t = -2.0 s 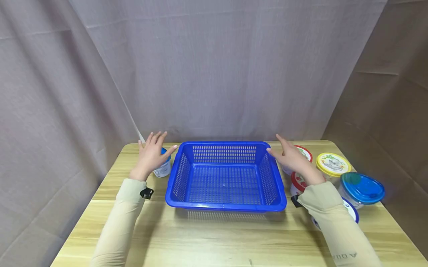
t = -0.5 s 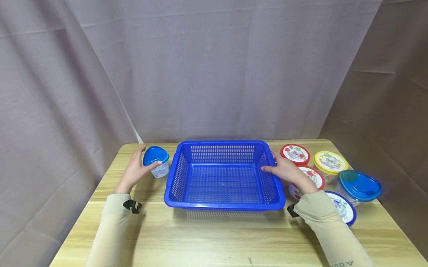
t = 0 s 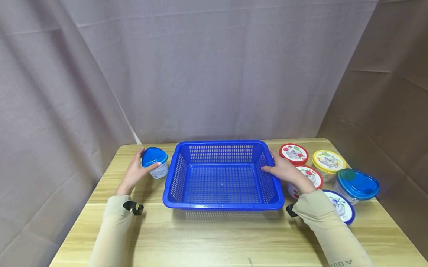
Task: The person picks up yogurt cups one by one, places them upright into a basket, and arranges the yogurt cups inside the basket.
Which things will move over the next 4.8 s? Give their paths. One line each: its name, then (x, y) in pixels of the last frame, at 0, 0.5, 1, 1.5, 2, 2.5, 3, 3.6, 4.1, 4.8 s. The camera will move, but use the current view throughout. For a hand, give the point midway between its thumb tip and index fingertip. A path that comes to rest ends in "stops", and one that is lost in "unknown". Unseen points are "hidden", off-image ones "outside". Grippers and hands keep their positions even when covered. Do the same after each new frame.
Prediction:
small yogurt cup with blue lid: (156, 162) (156, 163) (156, 163) (154, 160) (152, 157) (150, 155) (148, 149) (150, 142) (157, 137) (173, 131)

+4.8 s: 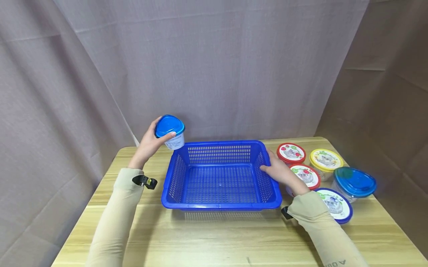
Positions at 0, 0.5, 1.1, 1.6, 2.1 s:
small yogurt cup with blue lid: (171, 132) (186, 134) (192, 134) (200, 133) hidden
left hand: (175, 125) (190, 127) (197, 126) (206, 126) unknown

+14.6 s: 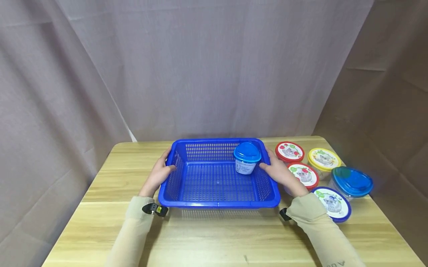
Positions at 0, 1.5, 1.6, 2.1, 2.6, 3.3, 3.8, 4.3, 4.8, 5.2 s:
right hand: (269, 154) (272, 152) (272, 151) (278, 150) (287, 152) (300, 160) (304, 166) (302, 172) stops

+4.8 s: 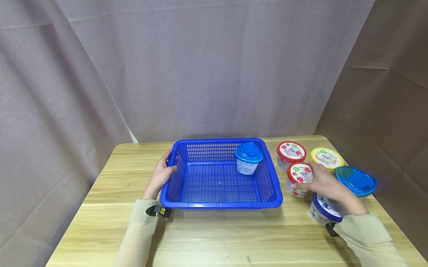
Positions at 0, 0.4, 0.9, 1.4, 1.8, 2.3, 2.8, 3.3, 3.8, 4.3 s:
strawberry yogurt cup with red-rimmed lid: (301, 179) (301, 180) (301, 179) (301, 178) (302, 176) (302, 173) (300, 170) (300, 165) (297, 161) (292, 156)
right hand: (304, 173) (304, 172) (305, 171) (307, 170) (309, 169) (308, 165) (305, 162) (304, 158) (302, 155) (297, 149)

